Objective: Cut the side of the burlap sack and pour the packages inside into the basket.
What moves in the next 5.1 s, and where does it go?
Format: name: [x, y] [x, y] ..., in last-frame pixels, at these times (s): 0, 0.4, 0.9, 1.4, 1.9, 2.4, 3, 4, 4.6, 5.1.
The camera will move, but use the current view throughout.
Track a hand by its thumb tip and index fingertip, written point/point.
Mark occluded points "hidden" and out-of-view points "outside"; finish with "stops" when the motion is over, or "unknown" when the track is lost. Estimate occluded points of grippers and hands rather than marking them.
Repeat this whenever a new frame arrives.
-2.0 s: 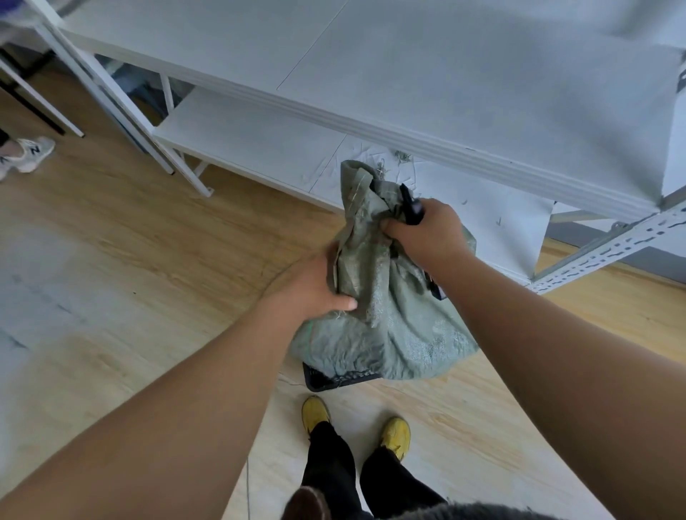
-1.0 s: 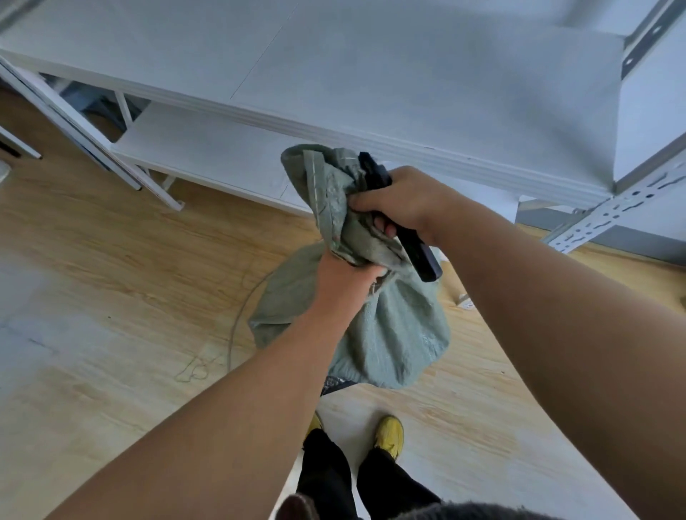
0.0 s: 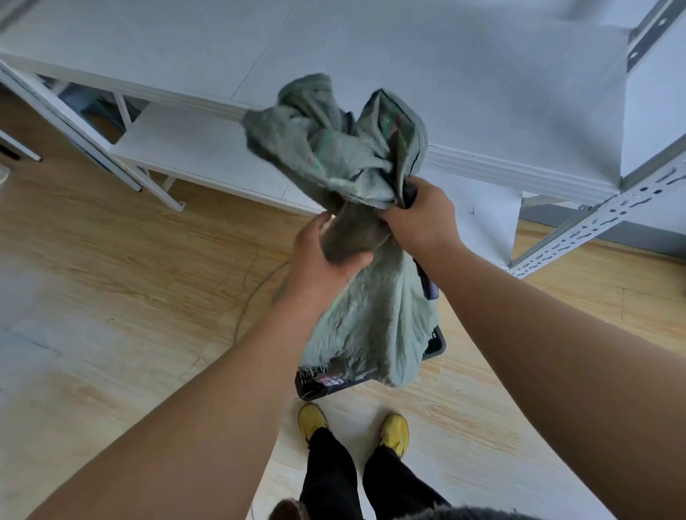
green woven sack: [359, 236] [340, 269] [333, 219] [325, 212] [323, 229] [317, 245] [309, 220] [310, 236] [318, 226] [312, 233]
black utility knife: [420, 241] [376, 248] [393, 249] [389, 221] [391, 210] [391, 282] [384, 204] [386, 226] [388, 228] [374, 192]
left hand: [374, 252]/[336, 215] [339, 259]/[333, 265] [319, 198]/[316, 200] [306, 182]/[302, 183] [364, 257]/[299, 234] [326, 223]/[314, 220] [313, 167]/[299, 166] [329, 240]/[320, 252] [325, 185]/[303, 178] [310, 176]/[292, 170]
right hand: [382, 207]/[387, 204] [312, 226]/[332, 227] [354, 220]/[362, 220] [348, 191]/[354, 187] [346, 182]/[354, 178] [349, 274]/[357, 251] [355, 205]/[361, 199] [343, 204]/[345, 197] [348, 207]/[354, 206] [342, 191]/[349, 193]

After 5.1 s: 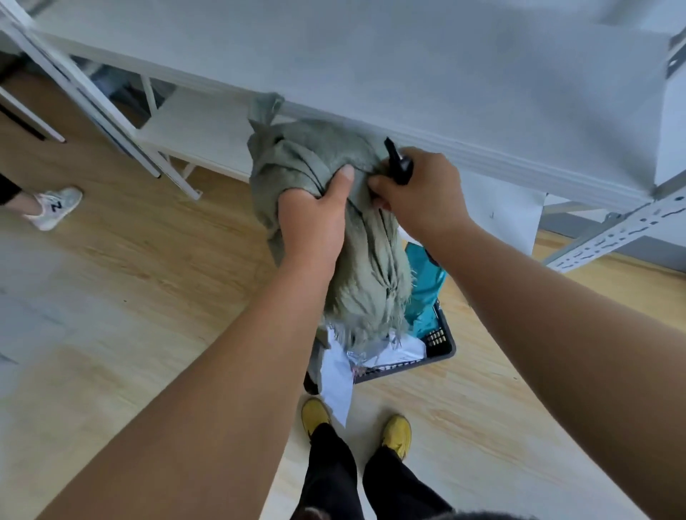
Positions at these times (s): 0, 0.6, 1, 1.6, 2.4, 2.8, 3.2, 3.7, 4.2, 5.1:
green woven sack: [343, 220] [332, 220] [331, 225] [339, 207] [339, 220] [325, 219] [289, 185] [116, 188] outside outside
black utility knife: [407, 182] [411, 202] [401, 251] [397, 163] [403, 173] [400, 218] [378, 159] [140, 156] outside [182, 389]
left hand: [346, 161]/[328, 155] [367, 225]/[325, 220] [343, 231]/[333, 231] [332, 155]/[330, 147] [391, 234]/[354, 207] [308, 175]/[291, 173] [251, 78]/[225, 60] outside outside outside
right hand: [376, 179]/[382, 181] [369, 181]/[374, 179] [353, 253]/[362, 228] [354, 165]/[365, 165] [351, 156]/[371, 156] [339, 221]/[351, 186] [321, 126]/[333, 116] [23, 132]/[36, 99] outside [123, 377]/[141, 361]

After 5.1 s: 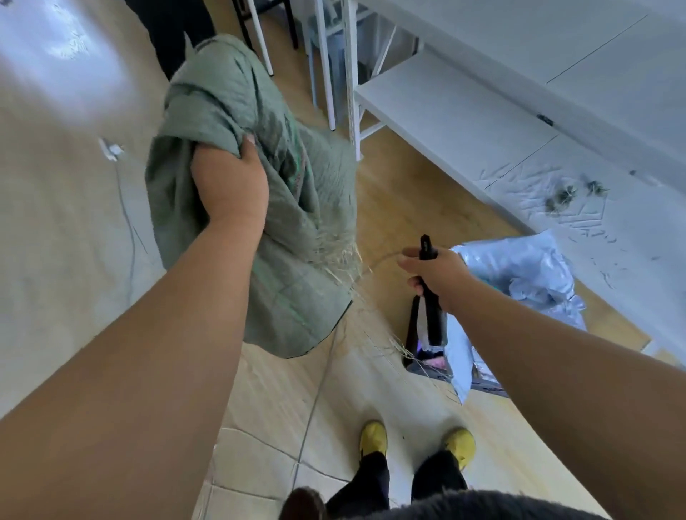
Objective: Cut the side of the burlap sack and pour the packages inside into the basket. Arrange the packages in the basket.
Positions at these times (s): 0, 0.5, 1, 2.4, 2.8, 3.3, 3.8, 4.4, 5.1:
green woven sack: [273, 204] [311, 297] [336, 359] [349, 349] stops
black utility knife: [432, 292] [473, 330] [521, 379] [566, 311] [565, 309] [558, 313] [557, 336] [552, 335] [511, 307]
crumpled pale gray mailer: [514, 268] [514, 268] [514, 268] [536, 271] [543, 267] [547, 269] [554, 315] [521, 314] [555, 322]
right hand: [397, 260]/[402, 256] [443, 299]/[444, 294] [494, 349]/[492, 343] [567, 318]/[581, 298] [561, 321]/[566, 308] [561, 324]/[565, 308] [554, 343]/[555, 338] [548, 343]/[546, 334] [511, 316]/[513, 310]

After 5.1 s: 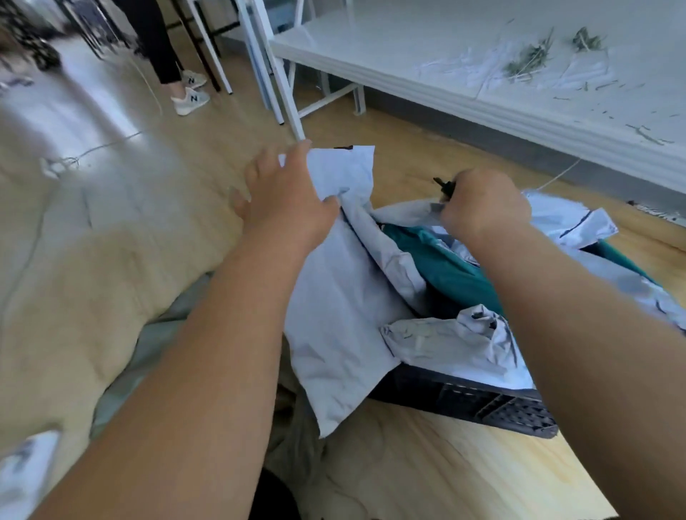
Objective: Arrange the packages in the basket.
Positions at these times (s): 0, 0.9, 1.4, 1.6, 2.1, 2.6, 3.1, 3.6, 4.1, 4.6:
black utility knife: [447, 190] hidden hidden hidden [533, 163] [449, 261] [373, 213] [360, 250] [368, 259] [371, 267]
large white mailer: [338, 316] hidden hidden hidden [466, 251] [447, 249] [415, 253] [423, 245] [430, 247] [437, 247]
small gray mailer with label: [338, 174] [338, 174] [338, 174] [338, 174] [338, 174] [338, 174] [338, 174] [338, 174] [276, 278] [298, 178]

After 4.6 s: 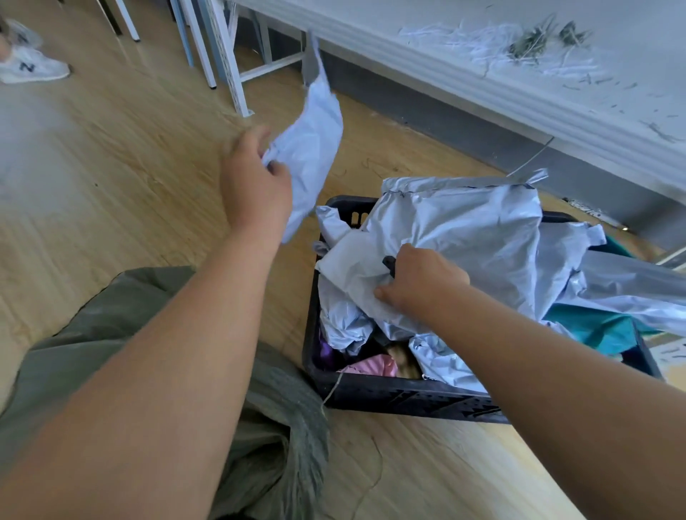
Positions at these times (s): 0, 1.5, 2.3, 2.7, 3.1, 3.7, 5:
black utility knife: [391, 265] hidden [631, 191] outside [672, 319] outside [464, 240]
large white mailer: [461, 241] [513, 235] [513, 235] [513, 235] [513, 235] hidden hidden
small gray mailer with label: [305, 145] [410, 277] [402, 221] stops
teal mailer with label: hidden hidden hidden outside [659, 339] outside [452, 308]
left hand: [267, 163]/[264, 124] [395, 292]/[392, 252] [573, 194]/[587, 177] outside outside outside [455, 315]/[436, 261]
right hand: [384, 282]/[404, 262] [415, 267]/[415, 260] [628, 212]/[629, 218] outside [662, 323]/[657, 310] outside [456, 282]/[474, 260]

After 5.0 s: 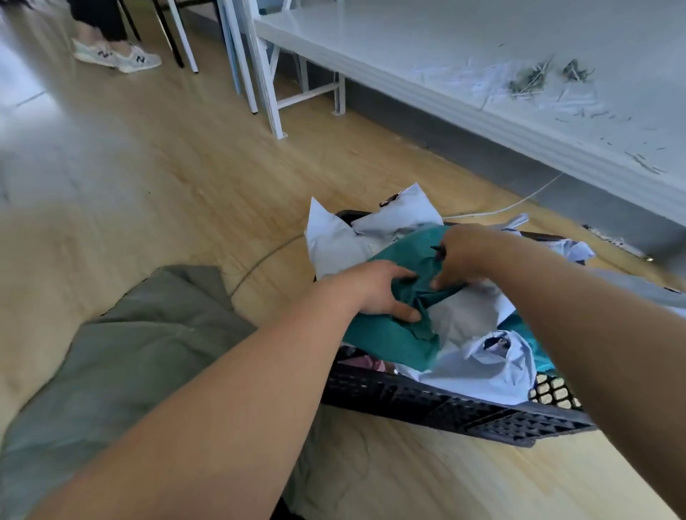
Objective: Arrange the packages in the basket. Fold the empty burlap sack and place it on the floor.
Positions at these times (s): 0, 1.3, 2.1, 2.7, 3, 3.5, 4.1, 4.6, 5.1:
green woven sack: [139, 370] [212, 328] hidden hidden hidden hidden hidden hidden hidden
black utility knife: [441, 252] [384, 279] hidden hidden hidden hidden hidden hidden hidden
teal mailer with label: [402, 300] [369, 340] stops
left hand: [424, 316]/[418, 270] [174, 270]/[186, 267] unknown
right hand: [430, 288]/[451, 271] [311, 226]/[313, 227] unknown

